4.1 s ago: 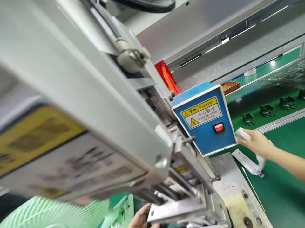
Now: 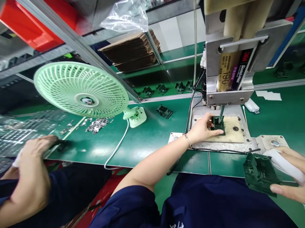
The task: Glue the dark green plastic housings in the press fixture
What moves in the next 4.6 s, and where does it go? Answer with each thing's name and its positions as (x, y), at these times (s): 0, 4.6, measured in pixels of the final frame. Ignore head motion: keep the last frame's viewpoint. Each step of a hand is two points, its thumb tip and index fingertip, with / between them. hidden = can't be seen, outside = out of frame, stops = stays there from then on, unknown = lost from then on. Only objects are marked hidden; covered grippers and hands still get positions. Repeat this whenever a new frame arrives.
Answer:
white wiping cloth: (285, 165) (267, 123)
left hand: (225, 133)/(217, 118) (191, 133)/(184, 120)
right hand: (270, 178)/(265, 154) (254, 124)/(262, 121)

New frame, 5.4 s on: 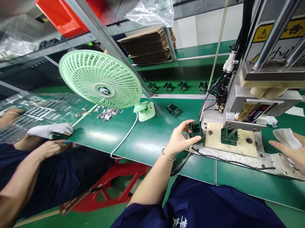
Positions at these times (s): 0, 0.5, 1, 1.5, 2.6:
white wiping cloth: (287, 139) (288, 139) (287, 139) (287, 139) (252, 127)
right hand: (269, 140)/(283, 136) (269, 140)/(280, 136) (268, 140)/(278, 135) (269, 140)/(279, 135) (234, 142)/(244, 133)

